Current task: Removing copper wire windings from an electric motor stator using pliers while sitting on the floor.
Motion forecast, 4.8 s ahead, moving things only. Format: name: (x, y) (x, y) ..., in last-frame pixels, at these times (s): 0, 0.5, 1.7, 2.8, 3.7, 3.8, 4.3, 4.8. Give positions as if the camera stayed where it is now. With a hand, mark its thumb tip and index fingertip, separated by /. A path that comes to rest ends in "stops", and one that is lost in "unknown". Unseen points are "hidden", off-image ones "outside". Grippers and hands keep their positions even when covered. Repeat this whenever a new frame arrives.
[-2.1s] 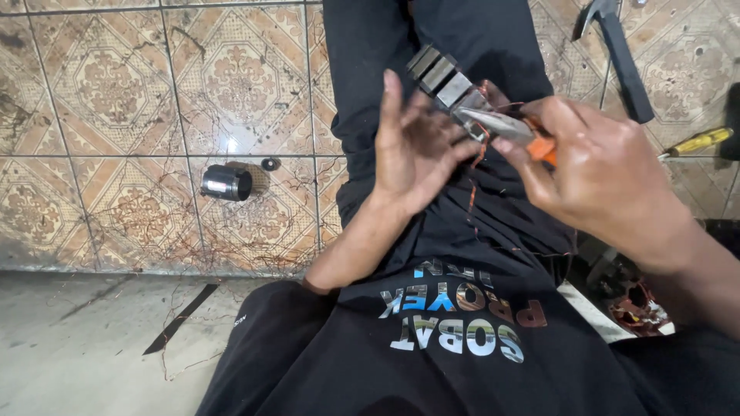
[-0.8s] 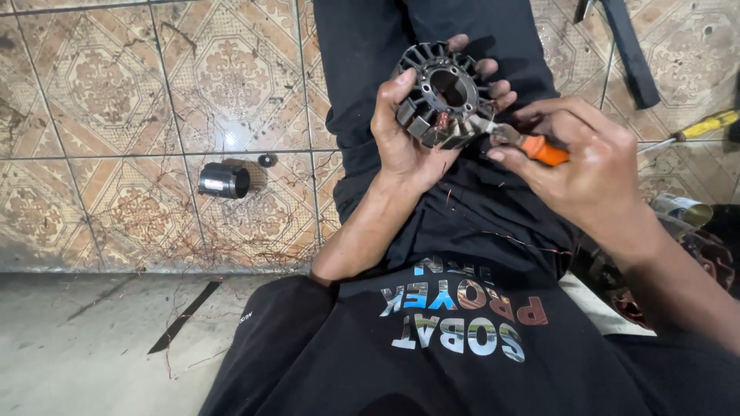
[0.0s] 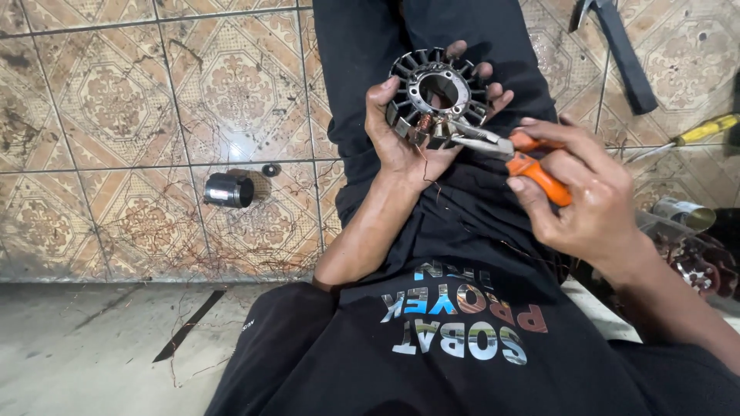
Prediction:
round slotted metal motor stator with copper winding: (437, 97) (439, 98) (435, 93) (456, 75) (474, 68) (469, 56) (446, 43) (469, 44)
orange-handled needle-nose pliers: (516, 155) (504, 149) (508, 155) (544, 136) (574, 111) (572, 99) (666, 185) (549, 167)
left hand: (392, 82)/(463, 49) (404, 79)/(464, 49) (446, 95)/(448, 43) (405, 66)/(439, 50) (482, 54)/(430, 61) (474, 44)/(427, 51) (447, 28)/(401, 47) (483, 39)/(399, 6)
right hand: (514, 174)/(521, 163) (498, 169)/(516, 153) (511, 174)/(509, 188) (557, 161)/(528, 168) (571, 127)/(557, 143) (564, 111)/(557, 116) (673, 210)/(639, 214) (602, 183)/(552, 200)

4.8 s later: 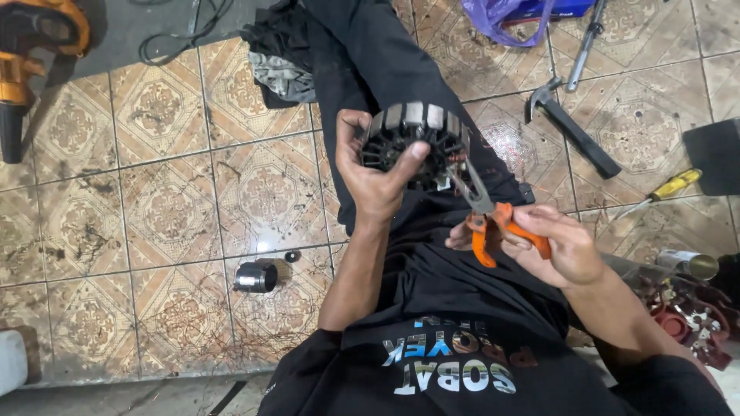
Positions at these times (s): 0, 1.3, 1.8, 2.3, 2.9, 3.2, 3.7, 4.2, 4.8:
round slotted metal motor stator with copper winding: (414, 144) (430, 166) (433, 167) (443, 172) (436, 173) (445, 180) (448, 164) (423, 154) (426, 156)
orange-handled needle-nose pliers: (489, 216) (494, 224) (491, 226) (497, 229) (491, 238) (501, 243) (501, 220) (495, 198) (492, 188)
left hand: (419, 141)/(368, 128) (440, 177)/(388, 144) (439, 175)/(391, 144) (450, 164)/(422, 147) (439, 163)/(428, 145) (449, 163)/(444, 144) (439, 146)/(435, 154) (406, 148)/(401, 156) (410, 151)/(395, 161)
right hand: (526, 222)/(499, 241) (509, 225)/(495, 251) (500, 235)/(507, 247) (509, 240)/(506, 236) (510, 242)/(491, 259) (529, 249)/(499, 267) (529, 224)/(516, 244) (499, 216)/(482, 227) (492, 200)/(485, 214)

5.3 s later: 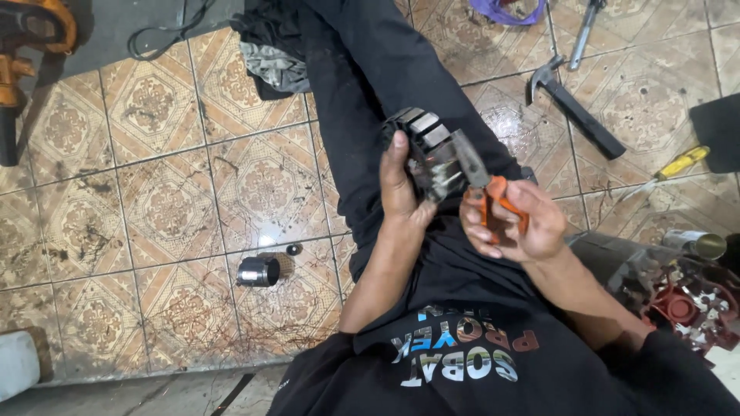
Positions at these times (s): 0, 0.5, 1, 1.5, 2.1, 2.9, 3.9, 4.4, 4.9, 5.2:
round slotted metal motor stator with copper winding: (425, 151) (420, 159) (421, 168) (423, 177) (432, 162) (421, 149) (430, 146) (418, 163) (400, 159) (388, 152)
orange-handled needle-nose pliers: (486, 187) (495, 161) (483, 195) (485, 196) (506, 202) (495, 222) (476, 202) (525, 195) (506, 189) (497, 185)
left hand: (397, 128)/(415, 135) (401, 138)/(408, 138) (395, 149)/(402, 142) (413, 171)/(415, 136) (436, 151)/(414, 137) (409, 150)/(394, 127) (433, 132)/(415, 127) (405, 135)/(410, 139) (382, 141)/(379, 122) (367, 128)/(373, 132)
right hand: (509, 187)/(512, 224) (522, 164)/(528, 202) (502, 204)/(506, 233) (509, 201)/(498, 234) (516, 217)/(512, 235) (531, 208)/(501, 230) (482, 215)/(491, 223) (547, 202)/(512, 205) (522, 199)/(492, 182) (521, 188)/(491, 198)

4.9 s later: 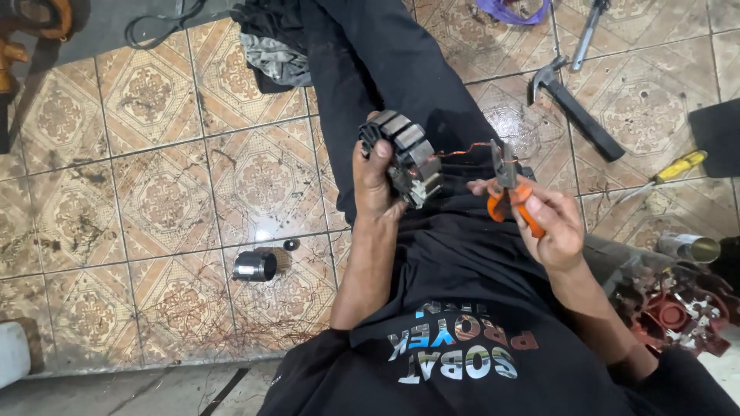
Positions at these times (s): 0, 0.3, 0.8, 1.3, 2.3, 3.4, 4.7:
orange-handled needle-nose pliers: (509, 190) (500, 185) (478, 181) (495, 192) (471, 229) (472, 216) (476, 222)
left hand: (384, 137)/(382, 119) (369, 124)/(376, 129) (379, 142)/(372, 135) (406, 151)/(396, 134) (387, 166)/(380, 126) (394, 156)/(385, 126) (402, 175)/(372, 131)
right hand: (525, 199)/(495, 181) (524, 189)/(494, 198) (501, 195)/(479, 203) (512, 199)/(491, 203) (501, 217)/(520, 255) (473, 230)/(460, 234) (470, 246)/(483, 244)

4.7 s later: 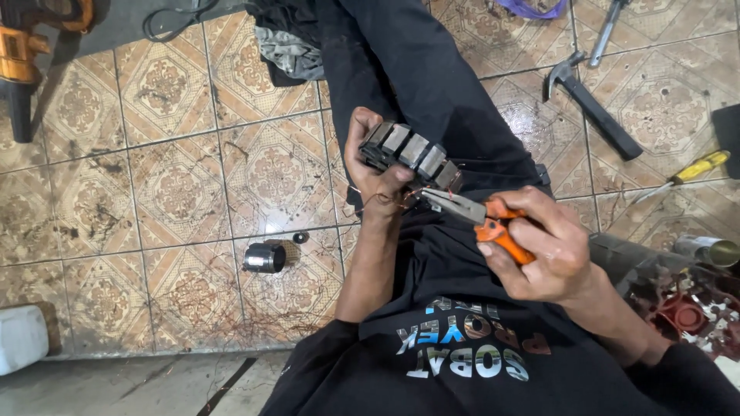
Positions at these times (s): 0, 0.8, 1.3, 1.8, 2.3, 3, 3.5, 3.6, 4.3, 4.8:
round slotted metal motor stator with copper winding: (410, 161) (413, 166) (418, 147) (413, 161) (401, 174) (423, 188) (422, 161) (426, 165) (416, 161) (428, 153)
orange-handled needle-nose pliers: (486, 220) (464, 229) (453, 226) (501, 175) (508, 199) (514, 200) (474, 236) (461, 241) (463, 226) (472, 200)
left hand: (413, 170)/(384, 127) (406, 174)/(387, 130) (403, 128)/(409, 115) (395, 138)/(417, 139) (380, 167)/(418, 132) (402, 190)/(423, 145) (431, 166)/(406, 134) (436, 170)/(408, 134) (415, 173)/(397, 132) (442, 146)/(413, 130)
right hand: (478, 243)/(492, 242) (489, 233)/(488, 263) (454, 240)/(457, 241) (527, 183)/(529, 223) (536, 210)/(535, 245) (539, 210)/(547, 243) (490, 259)/(479, 266) (472, 263)/(463, 268) (494, 227)/(493, 265) (490, 207)/(482, 243)

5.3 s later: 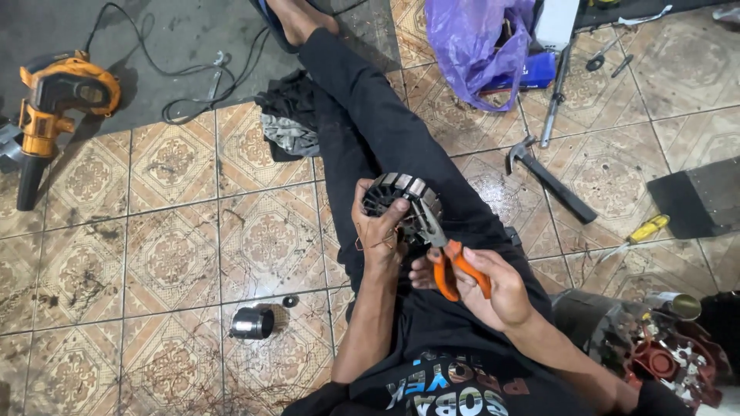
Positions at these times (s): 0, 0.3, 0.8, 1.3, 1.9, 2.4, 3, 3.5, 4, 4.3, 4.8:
round slotted metal motor stator with copper winding: (402, 205) (407, 200) (408, 200) (402, 199) (409, 200) (405, 200) (404, 201) (400, 196) (393, 193) stops
orange-handled needle-nose pliers: (443, 247) (449, 237) (435, 230) (425, 233) (425, 231) (429, 233) (432, 230) (427, 221) (421, 219) (416, 220) (431, 217)
left hand: (405, 198)/(385, 192) (401, 188)/(392, 189) (375, 171)/(402, 172) (372, 175)/(400, 175) (375, 179)/(403, 180) (380, 181)/(400, 175) (386, 182)/(392, 190) (385, 170)/(388, 185) (373, 168)/(382, 182) (376, 162)/(382, 172) (367, 155)/(387, 163)
right hand: (461, 243)/(460, 281) (464, 234)/(472, 270) (444, 220)/(440, 243) (428, 223)/(424, 246) (430, 223)/(422, 241) (434, 228)/(432, 245) (420, 246)/(432, 246) (416, 237)/(424, 246) (417, 230)/(421, 223) (418, 228)/(420, 217) (420, 230)/(423, 230)

